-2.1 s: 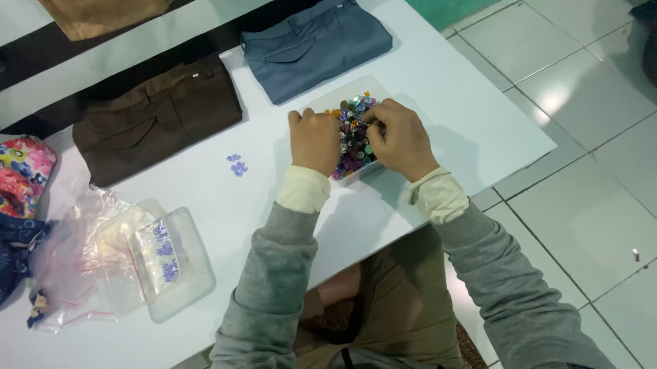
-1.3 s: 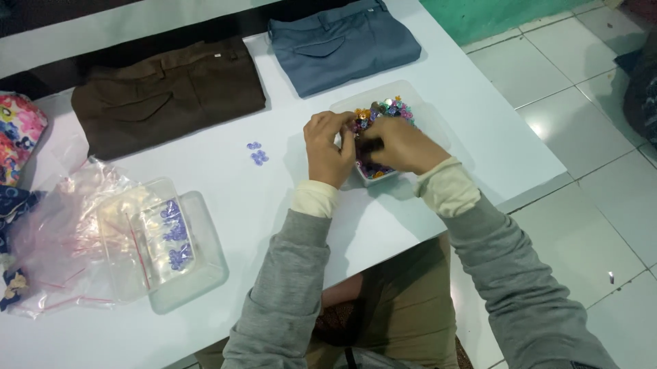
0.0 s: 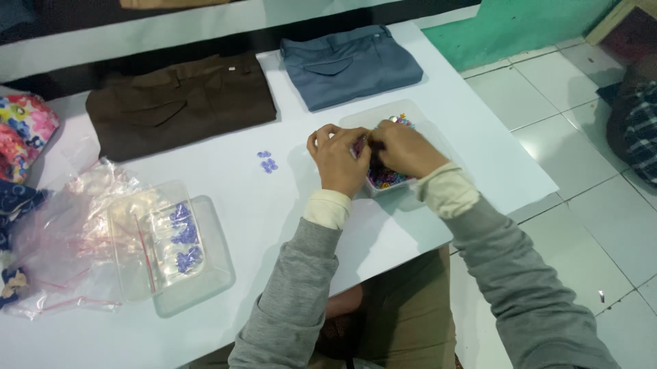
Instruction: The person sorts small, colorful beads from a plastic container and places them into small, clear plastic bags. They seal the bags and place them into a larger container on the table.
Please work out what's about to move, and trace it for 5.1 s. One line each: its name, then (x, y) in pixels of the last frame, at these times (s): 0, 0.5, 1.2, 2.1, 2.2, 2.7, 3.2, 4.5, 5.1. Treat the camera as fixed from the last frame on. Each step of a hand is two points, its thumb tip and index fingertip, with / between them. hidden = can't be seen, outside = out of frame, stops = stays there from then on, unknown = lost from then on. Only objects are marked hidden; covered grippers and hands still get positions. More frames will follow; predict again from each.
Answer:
left hand: (366, 146)/(366, 134) (401, 162)/(401, 146) (381, 144)/(381, 148) (387, 127)/(398, 120) (386, 130)/(396, 121) (367, 127)/(374, 118) (301, 166)/(301, 160) (270, 179)/(264, 174) (270, 180)/(267, 177)
right hand: (381, 152)/(370, 141) (414, 141)/(417, 136) (407, 131)/(400, 111) (415, 124)/(410, 115) (413, 124)/(408, 114) (405, 127)/(404, 116) (342, 149)/(339, 137) (284, 173)/(279, 167) (279, 172)/(278, 168)

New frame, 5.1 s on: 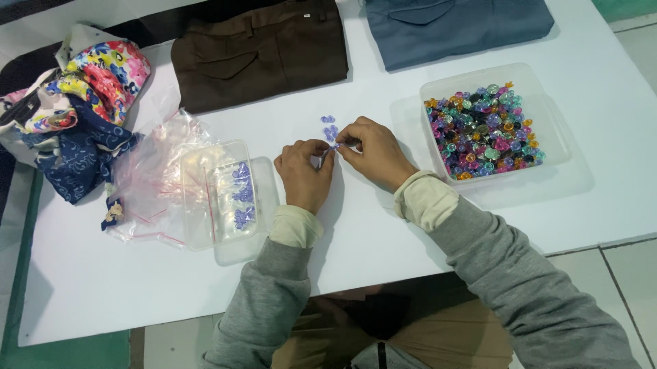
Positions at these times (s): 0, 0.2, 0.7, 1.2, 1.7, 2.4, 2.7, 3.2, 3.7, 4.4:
left hand: (332, 155)/(329, 151) (332, 155)/(328, 148) (329, 161)/(327, 141) (329, 155)/(326, 134) (325, 141)/(323, 121) (327, 149)/(329, 126) (327, 154)/(318, 127) (309, 232)/(301, 200) (144, 238)/(117, 229) (125, 215)/(116, 210)
right hand: (342, 148)/(341, 144) (342, 150)/(340, 142) (349, 147)/(338, 136) (349, 144)/(335, 130) (349, 137)/(336, 120) (340, 155)/(335, 127) (346, 153)/(337, 127) (321, 166)/(312, 155) (164, 226)/(152, 216) (125, 202)/(127, 206)

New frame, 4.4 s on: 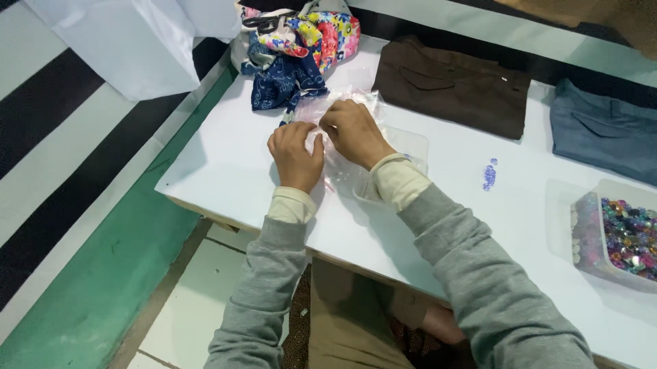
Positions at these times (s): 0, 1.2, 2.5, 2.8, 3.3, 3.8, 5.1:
small clear zip bag: (319, 125) (499, 126) (510, 131) (515, 137) (509, 132) (512, 142) (521, 139)
left hand: (320, 137)/(317, 129) (490, 134)/(486, 138) (512, 141)/(509, 148) (517, 143)/(509, 150) (516, 140)/(513, 147) (515, 142)/(503, 152) (512, 156)/(532, 138)
right hand: (326, 127)/(326, 131) (505, 153)/(517, 135) (518, 149)/(528, 127) (525, 146)/(530, 130) (518, 149)/(523, 136) (512, 156)/(529, 127) (527, 149)/(520, 140)

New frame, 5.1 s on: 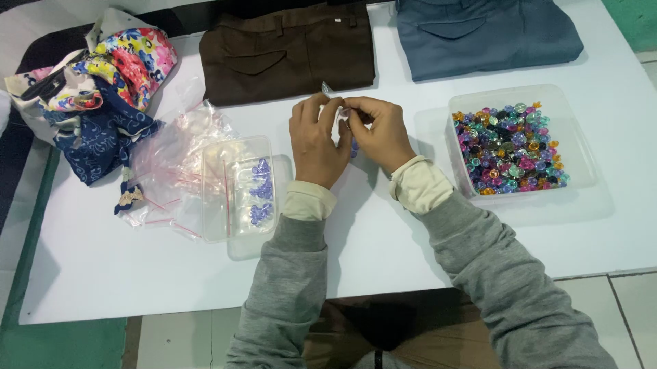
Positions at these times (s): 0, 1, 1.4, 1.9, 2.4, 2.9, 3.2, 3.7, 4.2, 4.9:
small clear zip bag: (337, 105) (347, 121) (343, 119) (331, 114) (331, 116) (330, 115) (328, 113) (332, 114) (324, 109) (326, 111)
left hand: (341, 125)/(342, 102) (354, 138)/(348, 98) (348, 133)/(342, 101) (341, 126)/(325, 99) (341, 127)/(325, 100) (341, 124)/(324, 100) (339, 122)/(321, 98) (343, 123)/(324, 100) (339, 113)/(316, 93) (343, 114)/(320, 96)
right hand: (350, 111)/(337, 106) (354, 113)/(350, 112) (351, 112)/(344, 108) (361, 126)/(344, 123) (352, 127)/(347, 126) (355, 123)/(350, 119) (353, 129)/(343, 124) (357, 116)/(352, 110) (358, 123)/(351, 104) (366, 135)/(355, 135)

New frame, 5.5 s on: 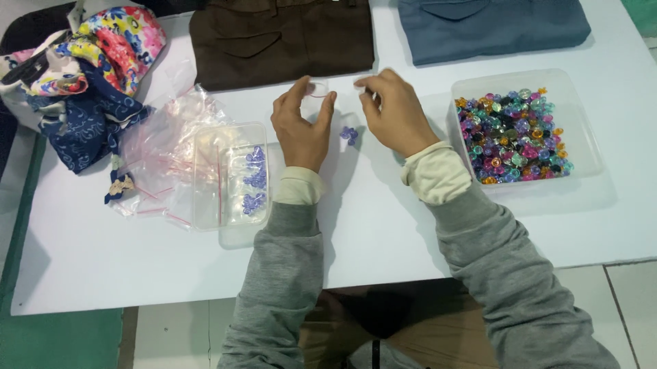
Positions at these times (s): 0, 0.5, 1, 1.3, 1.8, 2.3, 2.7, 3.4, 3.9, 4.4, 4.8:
small clear zip bag: (316, 95) (326, 98) (339, 101) (344, 106) (323, 93) (321, 97) (344, 105) (346, 104) (331, 89) (326, 98) (339, 105)
bunch of purple beads: (349, 135) (348, 134) (344, 90) (336, 125) (317, 119) (328, 122) (336, 124) (341, 125) (330, 121) (320, 118) (333, 122)
left hand: (333, 96)/(310, 78) (344, 99)/(321, 79) (353, 108)/(338, 86) (361, 113)/(347, 86) (340, 95)/(317, 74) (338, 97)/(316, 80) (356, 108)/(343, 83) (360, 105)/(348, 83) (344, 89)/(326, 67) (342, 95)/(320, 72) (350, 103)/(337, 79)
right hand: (362, 93)/(354, 85) (358, 133)/(353, 132) (350, 92)/(343, 79) (353, 85)/(349, 66) (358, 138)/(348, 130) (354, 125)/(347, 127) (351, 86)/(343, 77) (357, 84)/(355, 73) (357, 119)/(348, 114) (357, 104)/(351, 98) (347, 101)/(348, 84)

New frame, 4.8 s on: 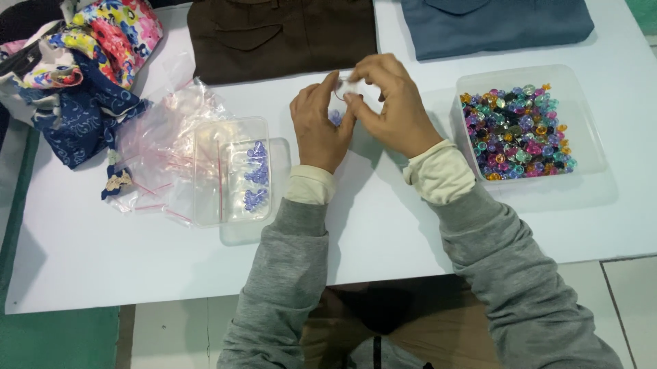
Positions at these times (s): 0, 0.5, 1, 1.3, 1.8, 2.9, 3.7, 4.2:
small clear zip bag: (340, 100) (359, 123) (351, 118) (349, 119) (344, 114) (329, 146) (218, 162) (221, 163)
bunch of purple beads: (335, 118) (363, 141) (365, 123) (362, 120) (354, 116) (321, 164) (222, 170) (223, 170)
left hand: (351, 99)/(338, 74) (354, 115)/(352, 109) (341, 121)/(335, 123) (338, 120)/(331, 123) (337, 121)/(330, 122) (354, 143)/(348, 128) (226, 145)/(214, 136) (221, 148)/(222, 144)
right hand: (349, 96)/(350, 80) (359, 98)/(359, 110) (359, 128)/(352, 118) (367, 121)/(360, 113) (365, 116)/(356, 111) (364, 118)/(367, 115) (248, 148)/(254, 148) (255, 148)/(251, 147)

